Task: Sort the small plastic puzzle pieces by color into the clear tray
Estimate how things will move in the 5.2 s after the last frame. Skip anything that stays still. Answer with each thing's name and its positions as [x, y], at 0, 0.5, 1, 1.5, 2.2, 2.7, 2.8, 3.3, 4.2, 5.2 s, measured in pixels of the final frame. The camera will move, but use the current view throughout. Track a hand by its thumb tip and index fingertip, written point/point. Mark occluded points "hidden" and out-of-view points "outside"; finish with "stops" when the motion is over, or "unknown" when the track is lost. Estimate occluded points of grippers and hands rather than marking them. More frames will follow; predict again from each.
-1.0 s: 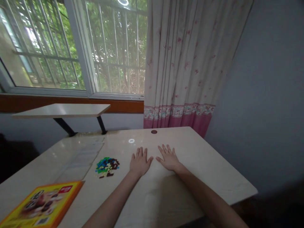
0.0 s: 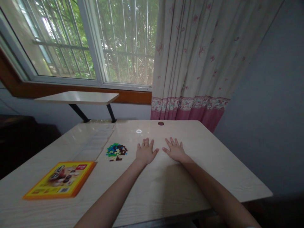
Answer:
pile of small colorful plastic pieces: [116, 151] [116, 151] [116, 151] [116, 151] [116, 151] [116, 151] [116, 151] [116, 151] [116, 151] [126, 148]

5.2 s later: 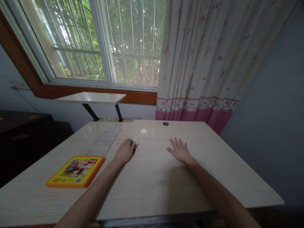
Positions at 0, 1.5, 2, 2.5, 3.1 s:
pile of small colorful plastic pieces: [132, 146] [157, 155] [161, 156] [164, 158] [165, 159]
left hand: [134, 143]/[133, 141] [155, 156]/[155, 147] [161, 156]/[160, 149] [162, 157]/[162, 151] [165, 158]/[164, 152]
right hand: [168, 148]/[171, 140] [161, 152]/[157, 146] [166, 153]/[161, 154] [168, 153]/[164, 153] [170, 162]/[167, 157]

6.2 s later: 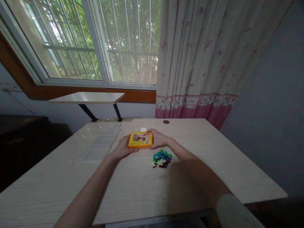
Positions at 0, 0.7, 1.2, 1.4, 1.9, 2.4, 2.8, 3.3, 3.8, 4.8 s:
clear plastic hinged box: [95, 154] [95, 154] [95, 154] [95, 154] [95, 154] [94, 153] [94, 148] [151, 144] [157, 140] [151, 145]
left hand: [138, 149]/[136, 137] [136, 151]/[136, 139] [131, 151]/[129, 149] [130, 152]/[128, 150] [129, 152]/[127, 150] [111, 146]/[94, 142] [109, 140]/[94, 139] [151, 141]/[149, 135] [149, 139]/[149, 134] [155, 151]/[150, 137]
right hand: [151, 149]/[147, 132] [149, 130]/[147, 132] [150, 131]/[150, 129] [150, 131]/[149, 130] [148, 131]/[149, 131] [164, 137]/[162, 137] [164, 139]/[163, 141] [151, 159]/[156, 136] [158, 148]/[162, 130] [154, 157]/[151, 147]

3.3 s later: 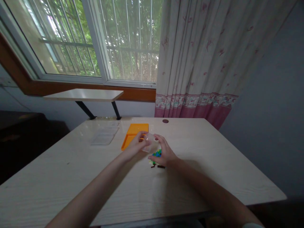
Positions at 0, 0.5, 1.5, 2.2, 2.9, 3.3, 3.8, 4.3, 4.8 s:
clear plastic hinged box: [150, 143] [156, 140] [150, 145] [150, 144] [153, 150] [154, 139] [155, 140] [157, 141] [155, 139]
left hand: [150, 141]/[148, 134] [147, 138]/[148, 133] [153, 151]/[149, 137] [151, 151]/[148, 136] [143, 152]/[151, 140] [150, 144]/[146, 134] [151, 147]/[147, 134] [147, 149]/[149, 144] [145, 147]/[147, 144]
right hand: [150, 159]/[155, 135] [157, 148]/[161, 130] [153, 156]/[150, 146] [154, 155]/[150, 145] [164, 137]/[160, 138] [163, 142]/[161, 134] [163, 147]/[160, 136] [163, 149]/[162, 140] [160, 148]/[161, 138]

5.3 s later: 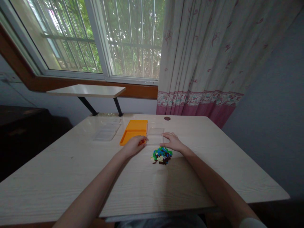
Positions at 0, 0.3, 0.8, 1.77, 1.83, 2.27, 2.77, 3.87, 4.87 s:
clear plastic hinged box: [104, 136] [104, 136] [104, 136] [111, 125] [121, 125] [158, 143] [158, 138] [159, 144] [159, 136]
left hand: [145, 144]/[148, 141] [145, 144]/[147, 141] [147, 144]/[148, 139] [118, 126]/[108, 122] [126, 126]/[119, 121] [159, 147]/[153, 135] [156, 146]/[151, 132] [155, 152]/[155, 136] [156, 147]/[151, 133]
right hand: [161, 146]/[161, 135] [160, 145]/[161, 136] [161, 146]/[161, 136] [170, 138]/[168, 134] [168, 140]/[166, 134] [156, 152]/[163, 133] [161, 147]/[167, 130] [173, 137]/[166, 135] [167, 149]/[169, 127]

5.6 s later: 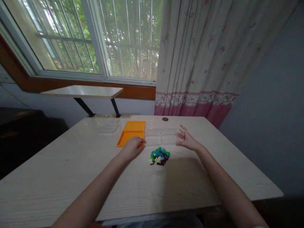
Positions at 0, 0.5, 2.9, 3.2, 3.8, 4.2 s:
clear plastic hinged box: [107, 129] [107, 129] [104, 133] [105, 132] [156, 135] [155, 137]
left hand: [144, 145]/[146, 143] [143, 144]/[145, 143] [100, 139]/[100, 133] [102, 139]/[101, 132] [149, 137]/[149, 130] [152, 140]/[150, 130]
right hand: [177, 144]/[182, 126] [175, 145]/[179, 127] [176, 140]/[178, 128] [176, 141]/[178, 129] [164, 145]/[165, 129] [160, 150]/[159, 138]

